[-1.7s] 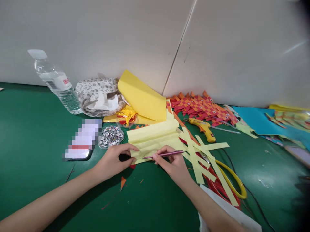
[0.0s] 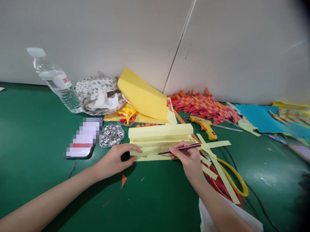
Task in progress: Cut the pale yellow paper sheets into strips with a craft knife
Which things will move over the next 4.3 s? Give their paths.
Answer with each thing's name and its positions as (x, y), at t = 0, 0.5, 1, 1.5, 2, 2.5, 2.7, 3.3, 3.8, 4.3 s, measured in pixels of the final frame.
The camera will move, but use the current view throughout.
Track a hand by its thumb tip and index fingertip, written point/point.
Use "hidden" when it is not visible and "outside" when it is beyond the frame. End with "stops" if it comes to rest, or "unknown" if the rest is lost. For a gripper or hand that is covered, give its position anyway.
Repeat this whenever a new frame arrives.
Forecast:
pink craft knife: (181, 149) (163, 153) (176, 150) (177, 151) (165, 152) (171, 152) (163, 154) (180, 149) (163, 153) (170, 152)
right hand: (173, 149)/(179, 154) (155, 156)/(157, 159) (169, 151)/(174, 155) (168, 153)/(172, 156) (159, 155)/(160, 158) (165, 154)/(167, 158) (155, 157)/(156, 159) (173, 150)/(176, 155) (155, 157)/(156, 160) (164, 154)/(168, 158)

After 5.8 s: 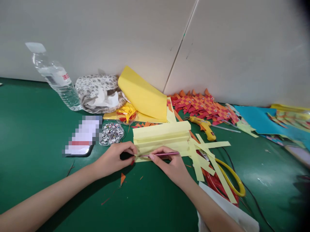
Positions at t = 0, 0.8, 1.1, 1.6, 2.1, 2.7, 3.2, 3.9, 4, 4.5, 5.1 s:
pink craft knife: (161, 155) (163, 155) (163, 153) (175, 148) (161, 154) (171, 150) (167, 153) (171, 151) (172, 150) (161, 154) (165, 153)
right hand: (154, 158)/(154, 160) (156, 157)/(159, 160) (157, 155)/(160, 158) (170, 149)/(174, 153) (155, 157)/(155, 160) (165, 151)/(168, 155) (160, 154)/(162, 158) (165, 153)/(167, 156) (166, 153)/(169, 156) (154, 158)/(155, 160) (159, 154)/(161, 158)

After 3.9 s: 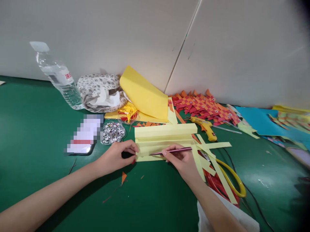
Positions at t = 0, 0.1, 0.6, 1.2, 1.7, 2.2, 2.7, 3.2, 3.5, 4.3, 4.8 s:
pink craft knife: (172, 151) (174, 150) (162, 154) (166, 153) (161, 154) (160, 155) (162, 154) (167, 153) (172, 151) (161, 154) (159, 155)
right hand: (166, 153)/(168, 156) (168, 153)/(170, 156) (155, 157)/(156, 160) (160, 154)/(162, 158) (154, 158)/(153, 160) (153, 158)/(152, 160) (155, 157)/(155, 160) (160, 156)/(161, 159) (165, 153)/(168, 157) (153, 158)/(153, 160) (152, 158)/(152, 160)

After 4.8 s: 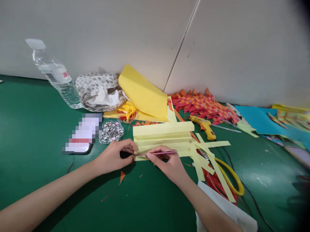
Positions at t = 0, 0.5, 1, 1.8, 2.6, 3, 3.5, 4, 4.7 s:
pale yellow creased paper sheet: (162, 140) (163, 140) (162, 139) (162, 139) (163, 140) (162, 139) (160, 139) (156, 135) (155, 138)
pink craft knife: (158, 153) (158, 153) (163, 153) (162, 154) (166, 152) (176, 148) (183, 147) (164, 164) (162, 168)
left hand: (135, 160)/(139, 156) (135, 159)/(139, 156) (135, 160)/(138, 156) (135, 160)/(139, 155) (135, 160)/(138, 155) (136, 159)/(137, 155) (135, 159)/(137, 154) (139, 154)/(135, 149) (141, 152)/(135, 147)
right hand: (151, 157)/(151, 159) (150, 157)/(150, 159) (156, 156)/(157, 159) (156, 155)/(157, 158) (160, 154)/(162, 157) (170, 150)/(174, 154) (177, 148)/(181, 153) (159, 168)/(149, 158) (152, 179)/(148, 174)

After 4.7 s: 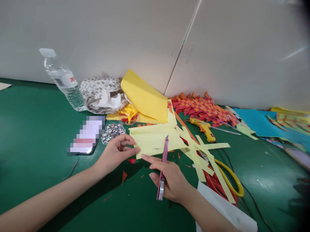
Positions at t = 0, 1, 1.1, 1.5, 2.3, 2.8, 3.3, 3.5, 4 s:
pale yellow creased paper sheet: (156, 139) (160, 140) (161, 140) (161, 140) (164, 145) (154, 138) (150, 140) stops
pink craft knife: (163, 168) (160, 171) (160, 171) (159, 172) (161, 172) (190, 171) (165, 154) (164, 158) (163, 160)
left hand: (143, 153)/(137, 148) (144, 151)/(137, 148) (144, 152)/(137, 148) (145, 153)/(137, 150) (144, 152)/(138, 148) (135, 144)/(133, 140) (133, 145)/(128, 148) (140, 156)/(141, 154) (134, 145)/(139, 139)
right hand: (154, 179)/(150, 173) (151, 187)/(150, 179) (153, 188)/(150, 179) (151, 190)/(150, 183) (153, 192)/(152, 183) (170, 174)/(173, 179) (166, 166)/(162, 166) (166, 163)/(160, 165) (166, 161)/(157, 160)

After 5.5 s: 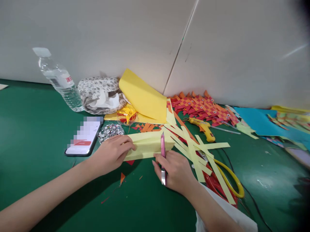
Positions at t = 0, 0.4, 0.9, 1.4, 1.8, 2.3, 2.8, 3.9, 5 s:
pale yellow creased paper sheet: (148, 145) (147, 144) (147, 143) (143, 141) stops
pink craft knife: (163, 159) (176, 161) (170, 156) (166, 149) (166, 150) (165, 150) (169, 150) (177, 154) (165, 152)
left hand: (130, 150)/(137, 153) (135, 155)/(136, 154) (135, 153)/(136, 155) (140, 166)/(145, 162) stops
right hand: (159, 164)/(158, 162) (172, 165)/(166, 155) (160, 157)/(162, 159) (158, 151)/(162, 154) (158, 151)/(163, 155) (158, 152)/(163, 155) (161, 150)/(168, 155) (166, 153)/(170, 156) (157, 152)/(163, 156)

